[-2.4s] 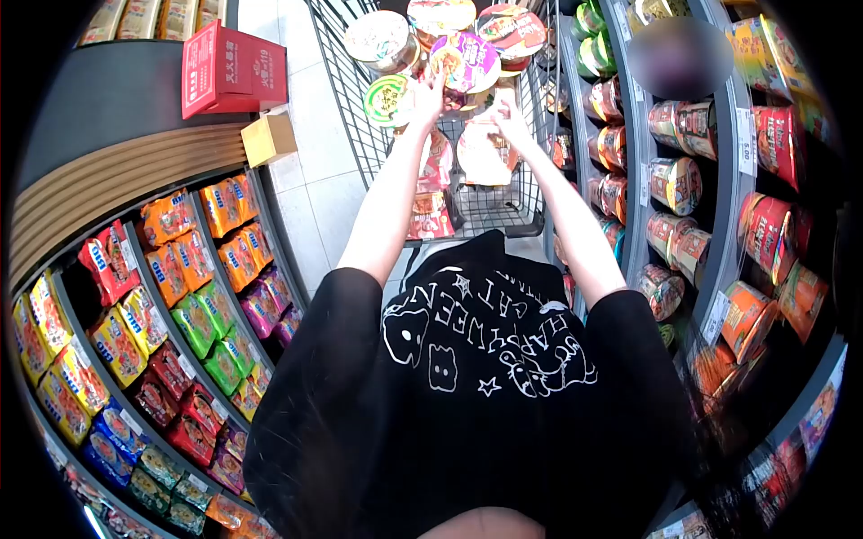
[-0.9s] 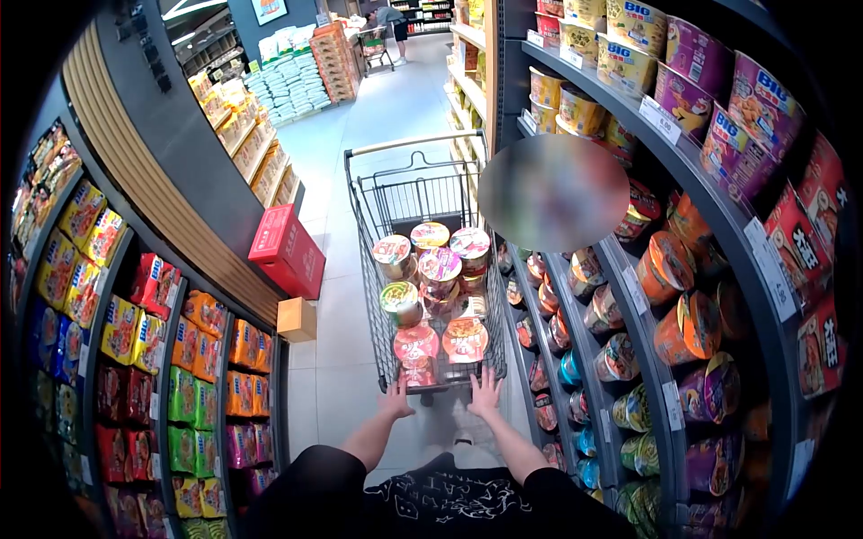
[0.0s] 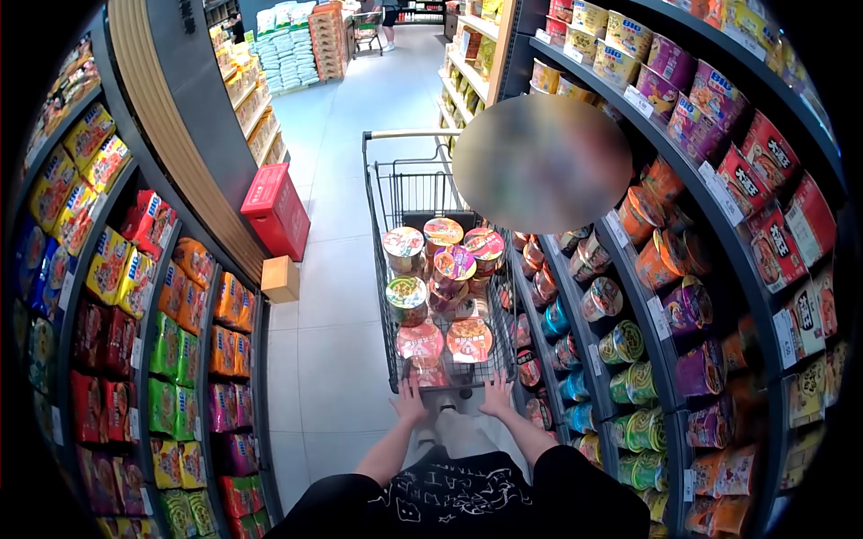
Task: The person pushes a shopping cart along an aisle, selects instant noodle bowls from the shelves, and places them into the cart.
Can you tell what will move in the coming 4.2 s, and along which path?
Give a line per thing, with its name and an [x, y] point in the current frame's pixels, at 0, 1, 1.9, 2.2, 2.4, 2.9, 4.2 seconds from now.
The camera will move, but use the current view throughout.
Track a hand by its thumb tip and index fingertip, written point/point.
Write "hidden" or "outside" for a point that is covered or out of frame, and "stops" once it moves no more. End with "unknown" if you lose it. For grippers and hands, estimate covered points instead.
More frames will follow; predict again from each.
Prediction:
wire shopping cart: [442, 276] [475, 316] [468, 352] [471, 352] [473, 352] [481, 312] [510, 334]
orange noodle bowl: hidden [725, 477] [725, 477] [725, 477] [725, 477] [725, 477] [647, 416]
right hand: [481, 408]/[485, 380] [506, 429]/[504, 426] [509, 427]/[506, 422] [512, 428]/[508, 421] [513, 427]/[510, 423] [537, 410]/[549, 395] [623, 437]/[659, 427]

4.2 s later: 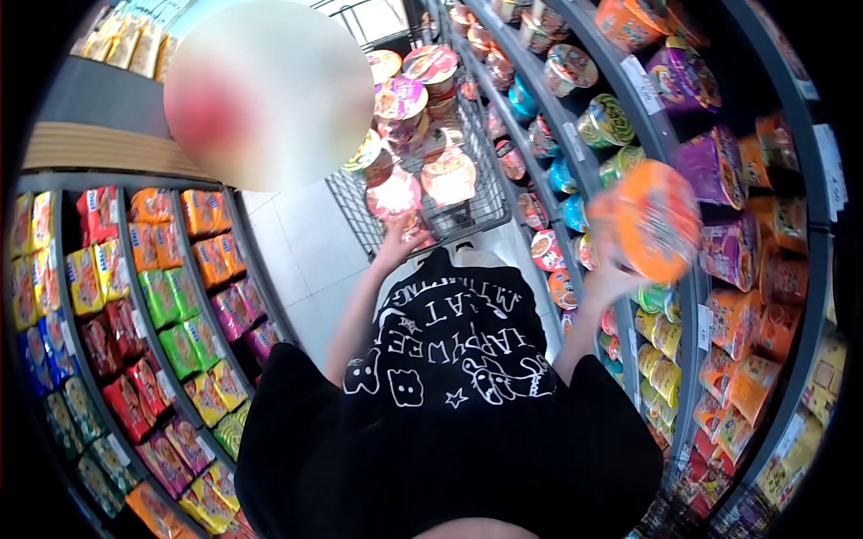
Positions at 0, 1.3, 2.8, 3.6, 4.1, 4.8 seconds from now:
orange noodle bowl: [650, 221] [381, 190] [395, 197] stops
orange noodle bowl: [735, 321] [735, 321] [584, 225] [368, 168] [368, 177] [368, 177]
left hand: [426, 234]/[412, 215] [374, 208]/[373, 204] [459, 220]/[475, 206] [364, 180]/[369, 179] [409, 246]/[388, 224] [411, 251]/[388, 228]
right hand: [607, 249]/[661, 242] [544, 254]/[568, 236] [550, 257]/[638, 251] [477, 255]/[485, 220] [478, 260]/[481, 221] [645, 176]/[625, 177]

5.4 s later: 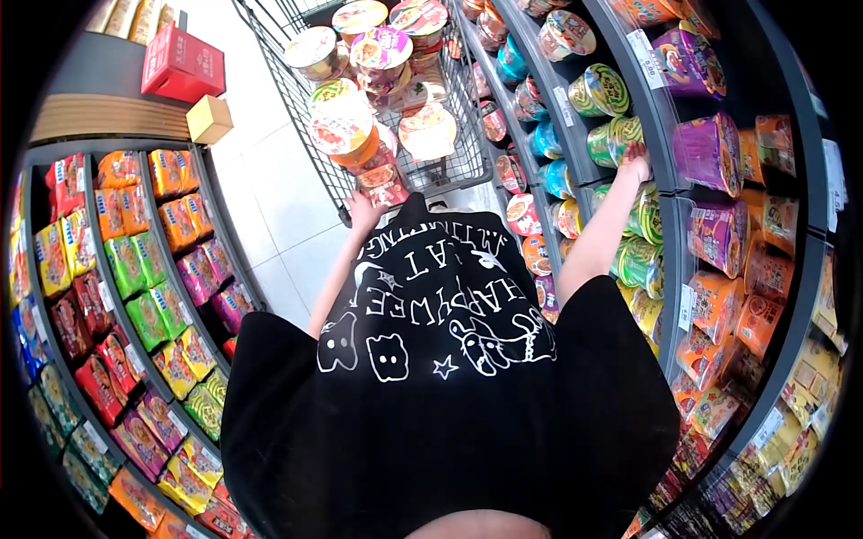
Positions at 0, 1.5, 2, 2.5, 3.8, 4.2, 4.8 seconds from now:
green noodle bowl: [616, 141] [400, 117] stops
green noodle bowl: [636, 213] [632, 207] [571, 176] [438, 136] [317, 86] stops
left hand: [386, 206]/[357, 185] [391, 134]/[396, 141] [431, 150]/[440, 164] [412, 149]/[415, 161] [307, 106]/[314, 111] [305, 104]/[319, 114] [323, 149]/[327, 151]
right hand: [646, 152]/[636, 145] [655, 233]/[641, 236] [584, 209]/[574, 226] [480, 143]/[471, 159] [449, 157]/[446, 161] [548, 176]/[540, 175] [656, 285]/[644, 287]

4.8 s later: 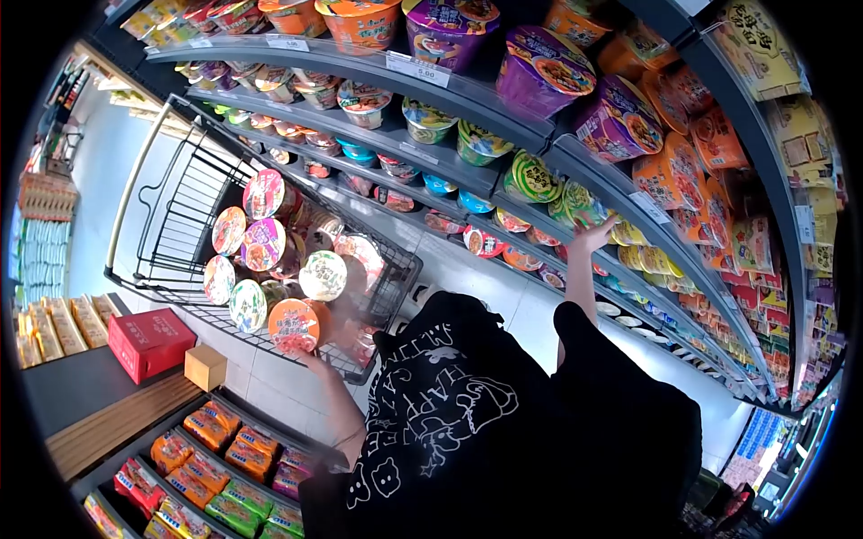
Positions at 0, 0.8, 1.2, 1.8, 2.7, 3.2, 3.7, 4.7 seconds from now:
green noodle bowl: [577, 206] [420, 205] [317, 254] [315, 270] stops
left hand: [294, 350]/[299, 344] [355, 349]/[338, 347] [358, 356]/[348, 354] [359, 356]/[350, 352] [377, 353]/[347, 345] stops
right hand: [610, 214]/[605, 220] [443, 221]/[447, 203] [334, 255]/[331, 246] [329, 272]/[328, 259] [408, 309]/[396, 306] [408, 309]/[396, 307] [403, 305]/[398, 305] [401, 304]/[395, 305]

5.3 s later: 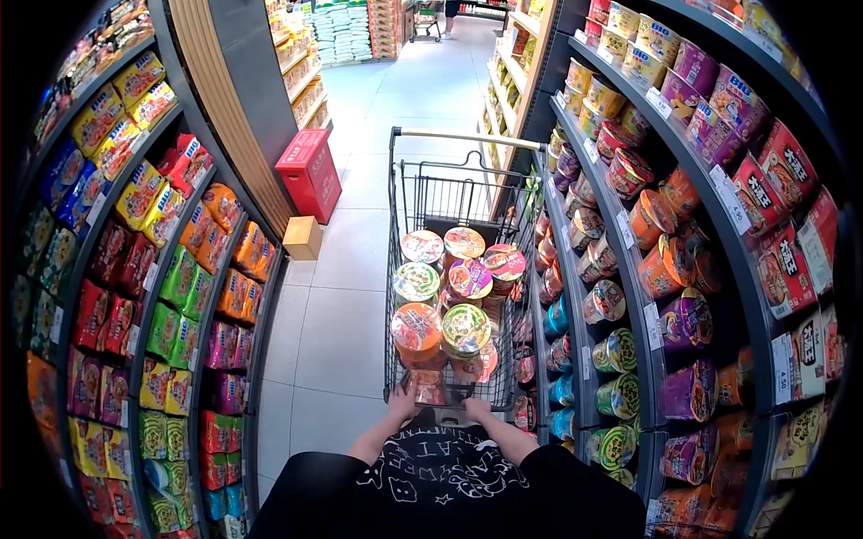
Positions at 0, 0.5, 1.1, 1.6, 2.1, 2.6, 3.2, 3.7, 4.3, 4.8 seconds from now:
wire shopping cart: [458, 276] [459, 280] [458, 278] [458, 278] [459, 272] [454, 256] [446, 215] [444, 182] [437, 178] [439, 171]
left hand: [422, 407]/[413, 375] [423, 408]/[415, 377] [419, 410]/[415, 377] [415, 397]/[418, 379] [416, 395]/[419, 375] [419, 373]/[420, 348] [406, 303]/[409, 274] [407, 253]/[404, 225] [399, 235]/[397, 216] [425, 213]/[410, 207]
right hand: [465, 411]/[462, 407] [466, 411]/[462, 407] [469, 408]/[465, 406] [493, 409]/[490, 407] [491, 406]/[490, 405] [492, 377]/[491, 379] [476, 313]/[475, 315] [467, 264]/[467, 252] [512, 172]/[511, 177] [576, 159]/[580, 164]

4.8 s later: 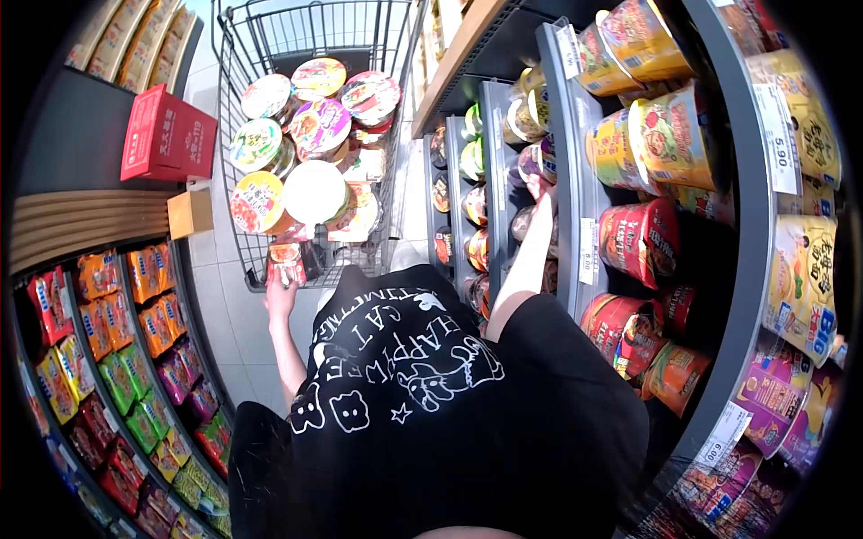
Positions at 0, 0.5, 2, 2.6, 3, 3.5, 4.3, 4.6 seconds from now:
wire shopping cart: [313, 148] [311, 157] [311, 157] [316, 156] [309, 159] [303, 167] [311, 160] [312, 160]
purple noodle bowl: [538, 162] [438, 193] [364, 248] [361, 252] [361, 252] [361, 252] hidden hidden
pale yellow noodle bowl: [522, 121] [522, 121] [522, 121] [522, 121] [524, 119] [385, 207] [369, 247] [369, 247]
pale yellow noodle bowl: hidden [537, 110] [537, 110] [537, 110] [537, 110] [537, 110] [537, 110] [515, 123]
left hand: [297, 281]/[276, 266] [314, 245]/[312, 227] [358, 253]/[349, 238] [348, 254]/[338, 243] [328, 260]/[323, 248] [328, 249]/[328, 235] [335, 259]/[337, 257] [336, 259]/[338, 257]
right hand: [562, 180]/[566, 176] [461, 205]/[461, 199] [385, 254]/[378, 249] [494, 155]/[479, 160] [546, 112]/[537, 114] [399, 213]/[394, 204] [438, 174]/[434, 177] [539, 101]/[530, 99]

